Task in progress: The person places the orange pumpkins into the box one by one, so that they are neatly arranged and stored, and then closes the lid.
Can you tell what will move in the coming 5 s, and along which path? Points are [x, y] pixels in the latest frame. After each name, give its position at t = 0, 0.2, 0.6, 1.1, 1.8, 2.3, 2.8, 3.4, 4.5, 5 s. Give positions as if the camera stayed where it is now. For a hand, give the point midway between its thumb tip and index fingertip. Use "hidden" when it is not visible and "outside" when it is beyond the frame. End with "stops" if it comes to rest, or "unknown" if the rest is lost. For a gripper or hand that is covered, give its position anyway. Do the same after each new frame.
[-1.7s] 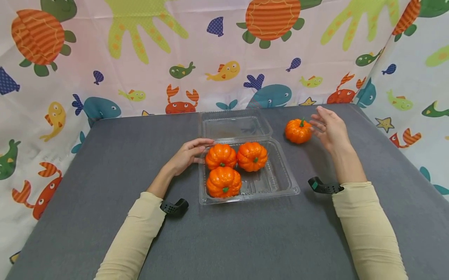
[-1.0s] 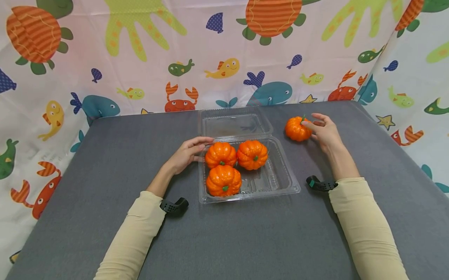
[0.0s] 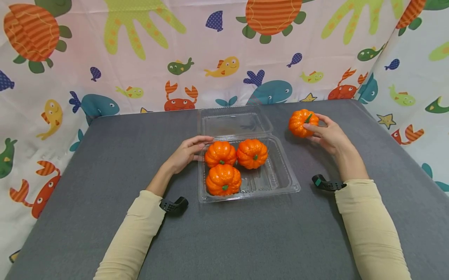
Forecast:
small orange pumpkin: [303, 124] [305, 117] [301, 113] [287, 122] [279, 137] [270, 160] [263, 170] [260, 173] [258, 177] [258, 177]
right hand: [308, 118] [310, 113] [307, 109] [293, 118] [284, 135] [276, 157] [267, 167] [264, 171] [267, 168] [277, 141]

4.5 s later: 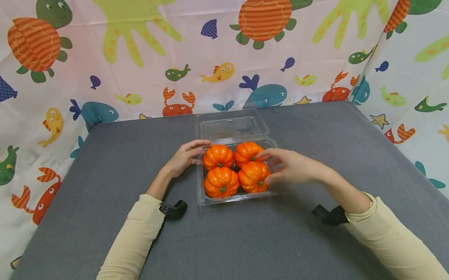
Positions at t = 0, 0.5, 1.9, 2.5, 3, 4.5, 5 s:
clear plastic clamshell box: [240, 159] [240, 159] [239, 152] [241, 150] [243, 164] [240, 156] [235, 151]
left hand: [208, 146] [206, 143] [199, 140] [200, 143] [200, 147] [201, 142] [196, 135]
right hand: [262, 169] [272, 143] [270, 132] [273, 134] [278, 134] [274, 129] [273, 136]

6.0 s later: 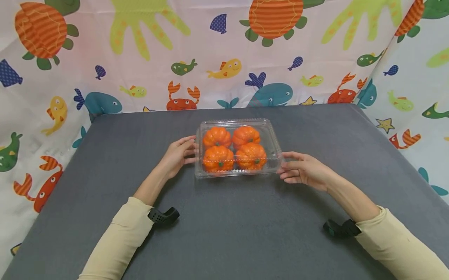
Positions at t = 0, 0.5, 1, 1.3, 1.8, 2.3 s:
clear plastic clamshell box: [238, 149] [236, 144] [236, 141] stops
left hand: [198, 138] [200, 157] stops

